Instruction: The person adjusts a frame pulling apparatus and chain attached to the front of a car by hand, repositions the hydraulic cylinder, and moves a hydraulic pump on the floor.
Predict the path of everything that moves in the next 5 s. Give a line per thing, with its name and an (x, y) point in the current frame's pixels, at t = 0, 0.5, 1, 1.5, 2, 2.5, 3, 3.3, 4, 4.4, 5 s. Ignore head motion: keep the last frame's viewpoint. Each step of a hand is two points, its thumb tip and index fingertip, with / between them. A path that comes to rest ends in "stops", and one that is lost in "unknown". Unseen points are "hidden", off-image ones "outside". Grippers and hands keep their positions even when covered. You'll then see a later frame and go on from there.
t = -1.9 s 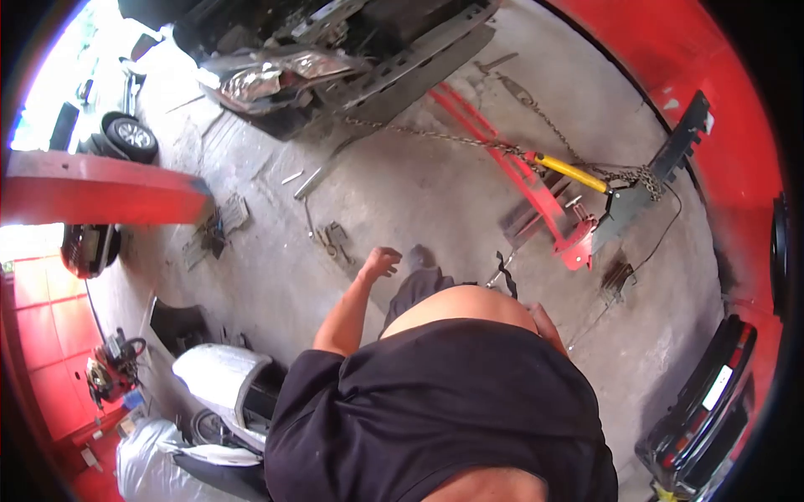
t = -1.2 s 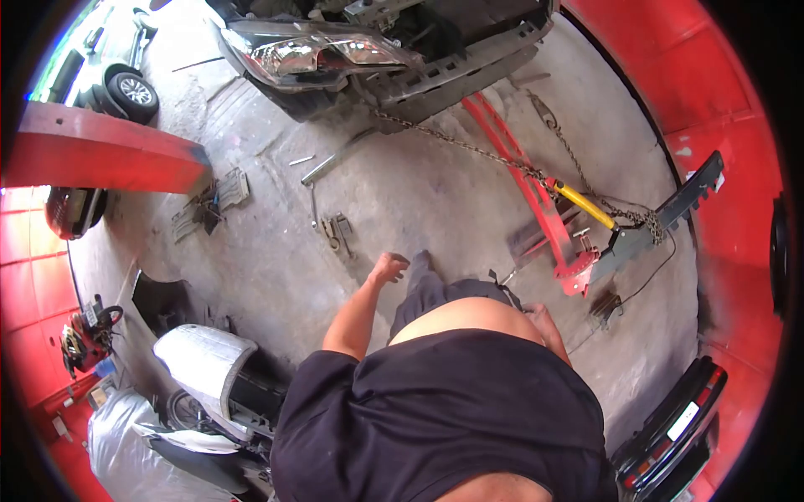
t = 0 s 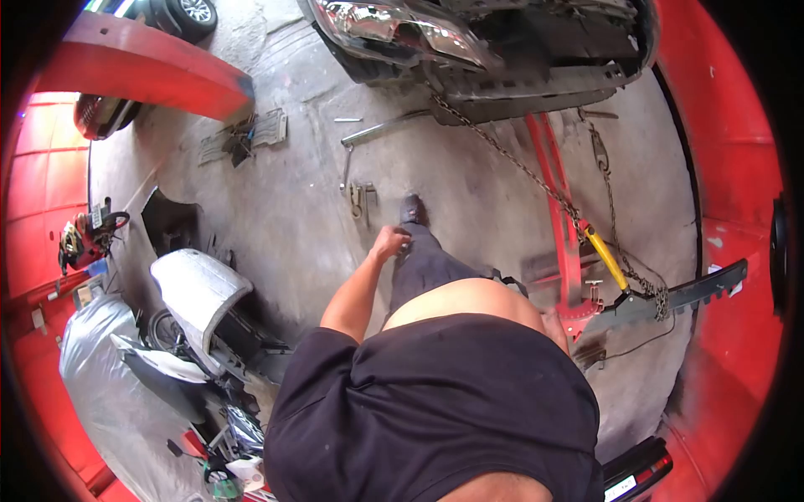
left hand: (408, 238)/(410, 236) (375, 180)/(378, 183) (299, 188)/(325, 178) (380, 188)/(383, 185) (425, 110)/(473, 223) unknown
right hand: (536, 315)/(530, 307) (495, 241)/(490, 236) (500, 274)/(496, 268) (489, 279)/(485, 273) (493, 294)/(489, 287) (503, 302)/(499, 295) (498, 311)/(496, 302) (494, 309)/(491, 301) (547, 297)/(541, 290) (588, 265)/(583, 261) (641, 227)/(636, 221)

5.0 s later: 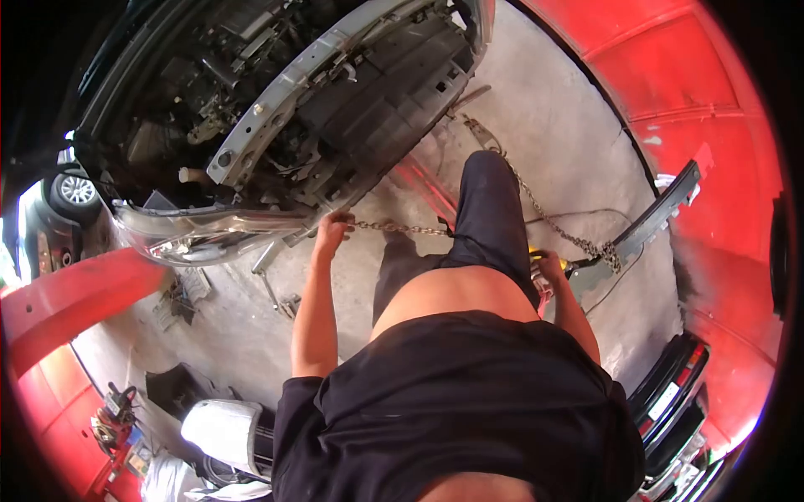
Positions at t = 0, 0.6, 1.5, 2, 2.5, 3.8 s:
left hand: (347, 229)/(354, 220) (395, 287)/(396, 282) (425, 251)/(423, 247) stops
right hand: (535, 260)/(529, 252) (517, 116)/(506, 115) (510, 138)/(503, 138) (519, 147)/(507, 148) stops

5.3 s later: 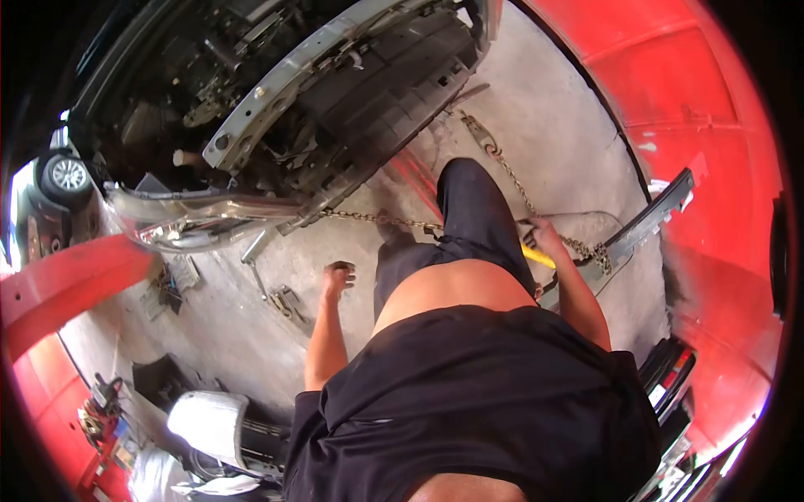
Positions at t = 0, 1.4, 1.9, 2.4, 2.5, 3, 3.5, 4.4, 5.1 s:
left hand: (348, 271)/(353, 266) (390, 331)/(391, 327) (390, 338)/(392, 333) (319, 363)/(323, 359) (314, 368)/(318, 362) (324, 365)/(328, 360) outside/(305, 489) (343, 410)/(341, 406) (325, 399)/(329, 397)
right hand: (534, 233)/(521, 222) (521, 321)/(515, 309) (509, 331)/(501, 319) (451, 358)/(443, 349) (449, 363)/(441, 353) (431, 378)/(427, 370) outside/(403, 497) (441, 418)/(444, 413) (438, 406)/(442, 401)

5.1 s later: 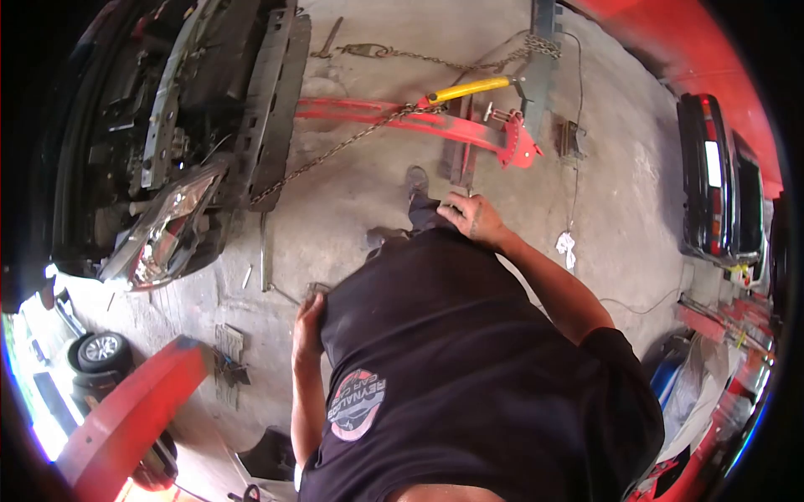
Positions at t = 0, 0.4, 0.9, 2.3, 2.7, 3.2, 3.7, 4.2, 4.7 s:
left hand: (318, 294)/(328, 294) (330, 325)/(332, 327) (343, 297)/(346, 300) (545, 188)/(541, 189) (563, 174)/(560, 177) (598, 137)/(597, 140) (600, 141)/(584, 131) (584, 140)/(573, 131) (586, 139)/(577, 131)
right hand: (442, 212)/(450, 210) (496, 263)/(501, 268) (515, 270)/(516, 275) (621, 224)/(617, 221) (643, 190)/(639, 188) (655, 158)/(651, 158) (645, 170)/(643, 167) (647, 176)/(646, 175) (650, 176)/(649, 175)

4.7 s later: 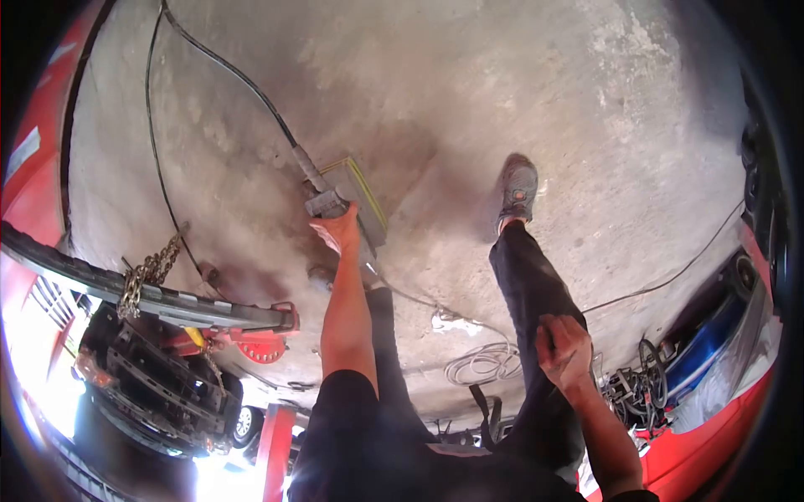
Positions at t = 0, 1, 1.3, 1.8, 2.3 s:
gray hydraulic foot pump: (344, 206) (473, 114) (458, 111) stops
left hand: (353, 203)/(317, 218) (488, 217)/(449, 179) (386, 377)/(380, 368) (304, 438)/(304, 433) (382, 438)/(384, 433)
right hand: (548, 329)/(548, 320) (566, 312)/(564, 305) (547, 335)/(546, 325) (355, 493)/(358, 480) (264, 442)/(259, 425)

